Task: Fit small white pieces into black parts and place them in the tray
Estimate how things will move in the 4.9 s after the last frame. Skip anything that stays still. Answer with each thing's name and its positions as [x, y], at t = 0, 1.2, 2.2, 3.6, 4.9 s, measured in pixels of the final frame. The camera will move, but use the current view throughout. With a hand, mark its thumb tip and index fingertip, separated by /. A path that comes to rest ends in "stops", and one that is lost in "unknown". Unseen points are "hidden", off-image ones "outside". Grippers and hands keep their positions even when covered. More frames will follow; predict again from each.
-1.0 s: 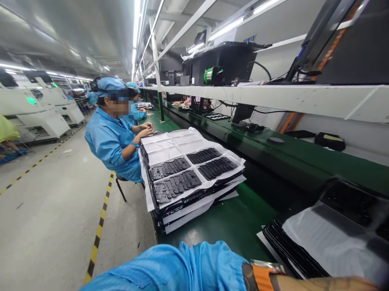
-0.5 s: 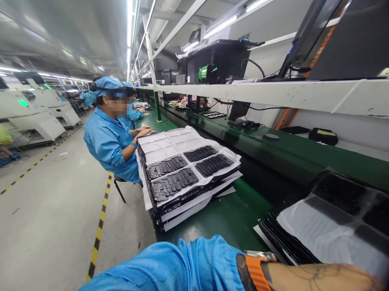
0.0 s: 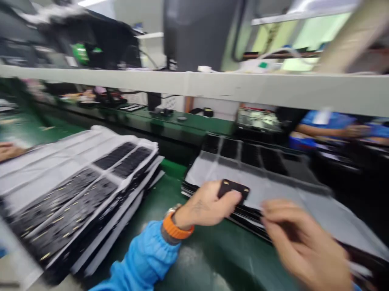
black flat plastic part: [234, 192] [240, 205] [244, 202] [244, 203] [258, 215]
left hand: [242, 194]/[232, 210] [244, 211]/[260, 213] [252, 205]/[256, 209] [248, 206]/[259, 203] [264, 220]/[267, 224]

